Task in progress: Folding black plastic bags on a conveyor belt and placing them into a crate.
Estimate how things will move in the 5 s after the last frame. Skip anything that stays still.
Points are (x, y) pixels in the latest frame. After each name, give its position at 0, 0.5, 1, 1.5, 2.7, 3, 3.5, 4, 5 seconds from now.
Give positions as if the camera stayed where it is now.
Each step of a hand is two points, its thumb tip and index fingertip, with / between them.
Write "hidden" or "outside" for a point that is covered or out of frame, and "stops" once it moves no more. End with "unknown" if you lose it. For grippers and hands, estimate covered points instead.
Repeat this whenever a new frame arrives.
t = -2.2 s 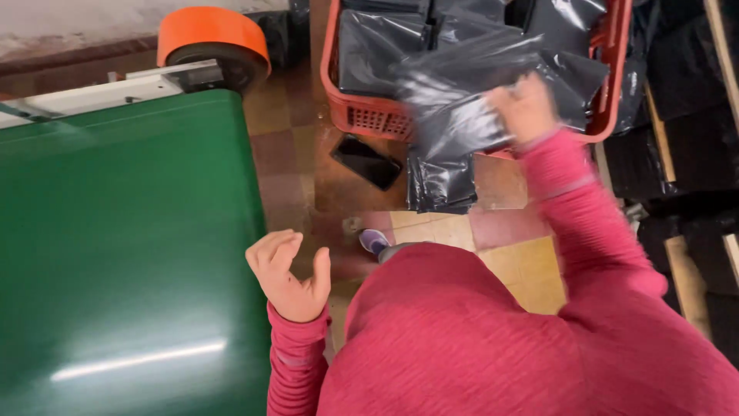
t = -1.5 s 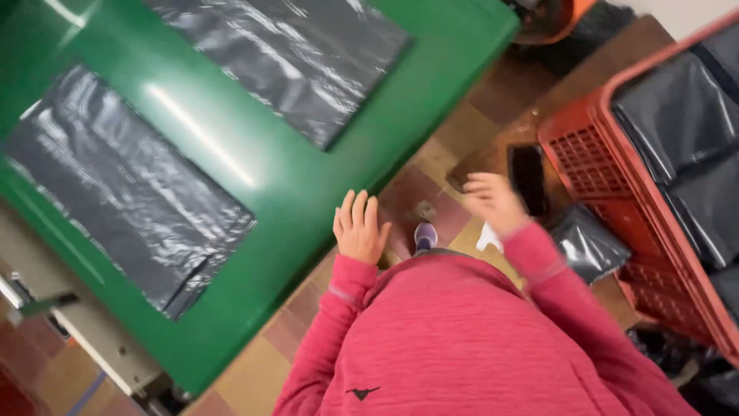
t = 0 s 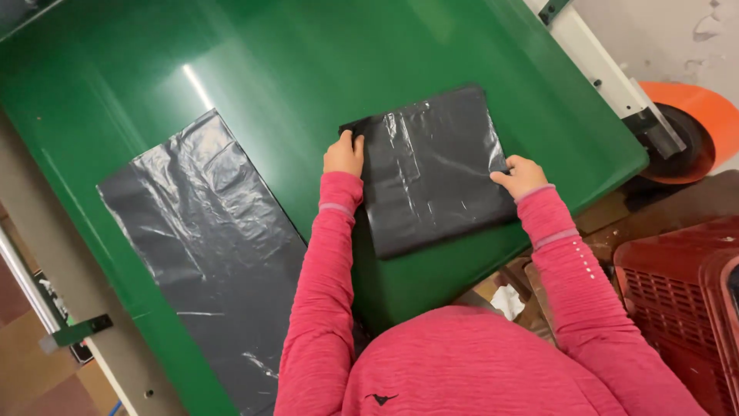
black plastic bag: (430, 171) (435, 149) (421, 191) (431, 206) (449, 274) stops
black plastic bag: (208, 254) (208, 254) (208, 254) (208, 254) (199, 287) (198, 297) (190, 294) (200, 288) (265, 249)
left hand: (360, 134)/(350, 138) (472, 201)/(466, 169) (324, 182)/(365, 171) (384, 248)/(379, 239) (223, 344)/(219, 322) (243, 350)/(241, 347) (262, 344)/(259, 337) (247, 365)/(241, 354) (201, 223)/(188, 219)
right hand: (492, 174)/(504, 170) (472, 102)/(479, 74) (491, 205)/(482, 201) (430, 254)/(420, 220) (336, 317)/(328, 296) (343, 298)/(339, 280) (305, 322)/(299, 272) (323, 327)/(309, 323) (288, 193)/(290, 170)

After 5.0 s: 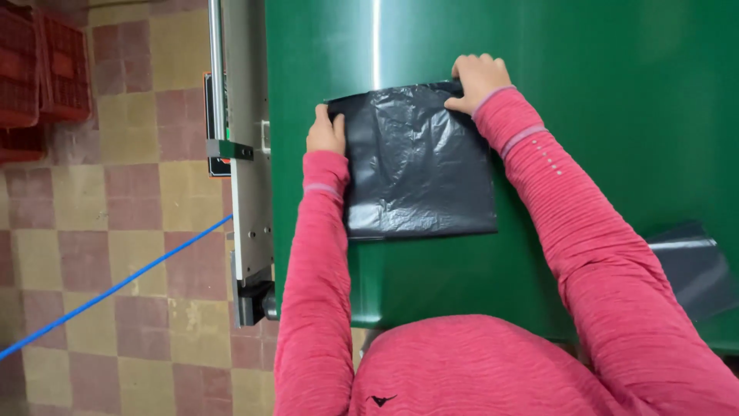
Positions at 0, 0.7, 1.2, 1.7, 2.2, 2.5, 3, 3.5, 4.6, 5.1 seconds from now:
black plastic bag: (695, 268) (695, 268) (695, 268) (695, 268) (695, 268) outside outside outside hidden hidden
black plastic bag: (416, 162) (414, 180) (431, 202) (442, 188) (619, 201) (736, 141) (736, 193) outside hidden hidden
left hand: (343, 115)/(329, 107) (328, 180)/(328, 157) (411, 243)/(408, 239) (421, 188)/(406, 192) (612, 199)/(597, 189) outside/(732, 100) outside outside (642, 293)/(679, 277) (671, 279)/(675, 268)
right hand: (446, 102)/(457, 73) (475, 212)/(470, 208) (430, 263)/(412, 250) (472, 199)/(477, 200) (670, 224)/(715, 220) outside outside outside (666, 295)/(668, 279) outside

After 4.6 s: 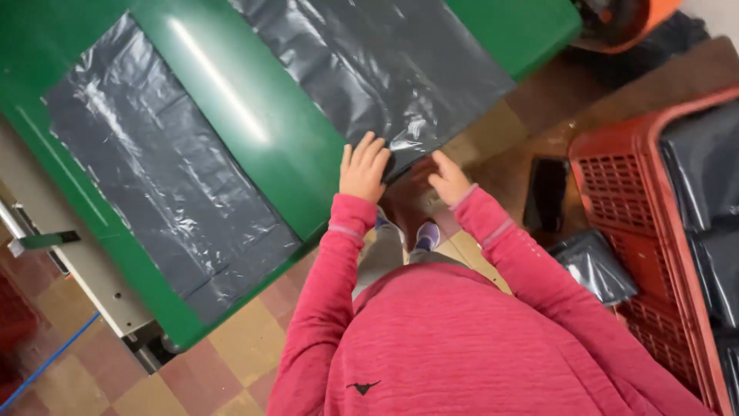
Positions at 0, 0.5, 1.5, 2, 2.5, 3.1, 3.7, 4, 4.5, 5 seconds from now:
black plastic bag: (375, 64) (360, 105) (330, 39) (338, 78) (341, 77) (359, 122) (274, 163) stops
black plastic bag: (167, 171) (167, 171) (167, 171) (167, 171) (167, 171) (167, 171) (53, 228) (79, 230) (55, 269) (79, 252)
left hand: (379, 177)/(380, 148) (331, 141)/(329, 132) (412, 122)/(397, 82) (299, 123)/(337, 106) (345, 168)/(326, 142) (351, 124)/(361, 142) (232, 228)/(227, 210) (213, 238)/(208, 230) (235, 278)/(228, 269) (237, 306)/(231, 295)
right hand: (429, 178)/(421, 164) (486, 149)/(490, 125) (402, 21)/outside (429, 80)/(422, 75) (441, 110)/(435, 107) (406, 168)/(404, 165) (387, 181)/(386, 164) (303, 257)/(280, 231) (303, 243)/(279, 224) (311, 240)/(308, 234)

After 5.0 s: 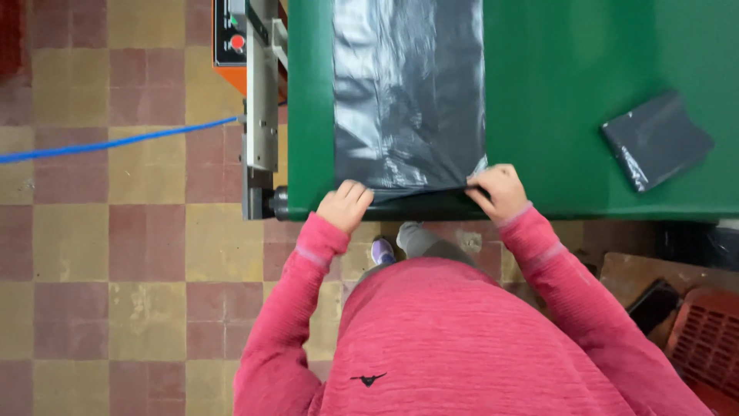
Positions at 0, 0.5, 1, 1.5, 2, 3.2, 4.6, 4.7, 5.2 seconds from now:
black plastic bag: (656, 141) (656, 141) (656, 141) (656, 141) (656, 141) outside outside outside hidden
black plastic bag: (410, 92) (436, 126) (444, 131) (442, 145) (453, 159) outside outside outside outside
left hand: (365, 210)/(369, 198) (367, 83)/(361, 79) (401, 93)/(385, 73) (334, 132)/(362, 121) (397, 221)/(394, 215) (720, 121)/(701, 112) outside outside (696, 303)/(726, 286)
right hand: (469, 194)/(471, 187) (505, 74)/(512, 67) (474, 75)/(481, 59) (497, 170)/(495, 164) (436, 222)/(430, 195) outside outside outside outside

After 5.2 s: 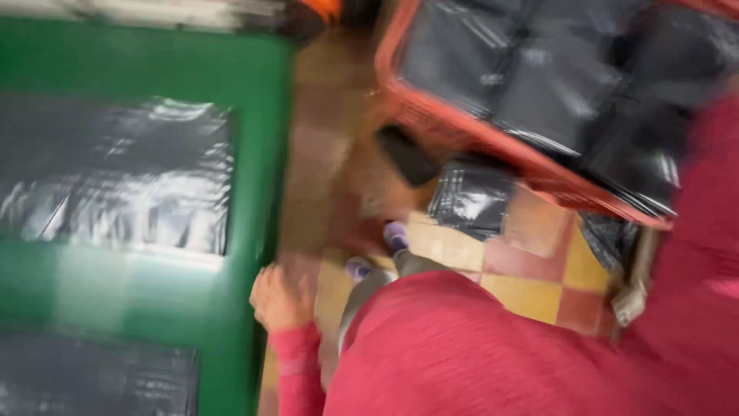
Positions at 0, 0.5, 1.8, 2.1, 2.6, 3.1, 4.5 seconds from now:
black plastic bag: (115, 173) (115, 173) (223, 222) (235, 195) (232, 204) (254, 210) (316, 161)
black plastic bag: (98, 376) (98, 376) (98, 376) (98, 376) (98, 376) (98, 376) (167, 412)
left hand: (301, 274)/(277, 263) (259, 268)/(213, 265) (125, 323)/(126, 321) (107, 265)/(104, 268) (133, 270)/(147, 248) (194, 325)/(166, 323) (207, 402)/(179, 414)
right hand: (664, 64)/(696, 24) (283, 220)/(276, 211) (178, 139)/(205, 156) (118, 151)/(132, 130) (129, 190)/(112, 179) (247, 227)/(233, 230) (298, 284)/(296, 274)

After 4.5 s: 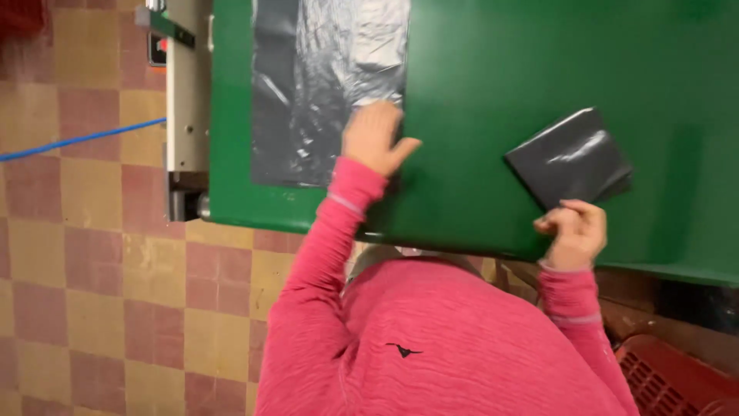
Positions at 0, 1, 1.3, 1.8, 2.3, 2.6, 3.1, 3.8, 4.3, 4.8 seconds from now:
black plastic bag: (570, 159) (570, 159) (570, 159) (570, 159) (570, 159) (570, 159) (570, 159) (570, 159) (522, 156) (509, 195)
black plastic bag: (327, 81) (290, 110) (278, 114) (267, 111) (310, 154) (318, 149) (331, 139) (325, 131) (324, 123) (323, 179)
left hand: (415, 143)/(396, 115) (338, 209)/(333, 197) (318, 196)/(316, 193) (318, 202)/(316, 195) (243, 247)/(244, 239) (246, 101)/(240, 94) (268, 81)/(253, 67) (260, 145)/(251, 115) (273, 156)/(278, 149) (257, 163)/(257, 160)
right hand: (554, 209)/(558, 202) (376, 201)/(359, 171) (348, 215)/(340, 180) (332, 209)/(331, 170) (395, 245)/(395, 229) (378, 123)/(385, 109) (364, 82)/(367, 66) (373, 168)/(367, 159) (511, 182)/(538, 183) (507, 214)/(522, 227)

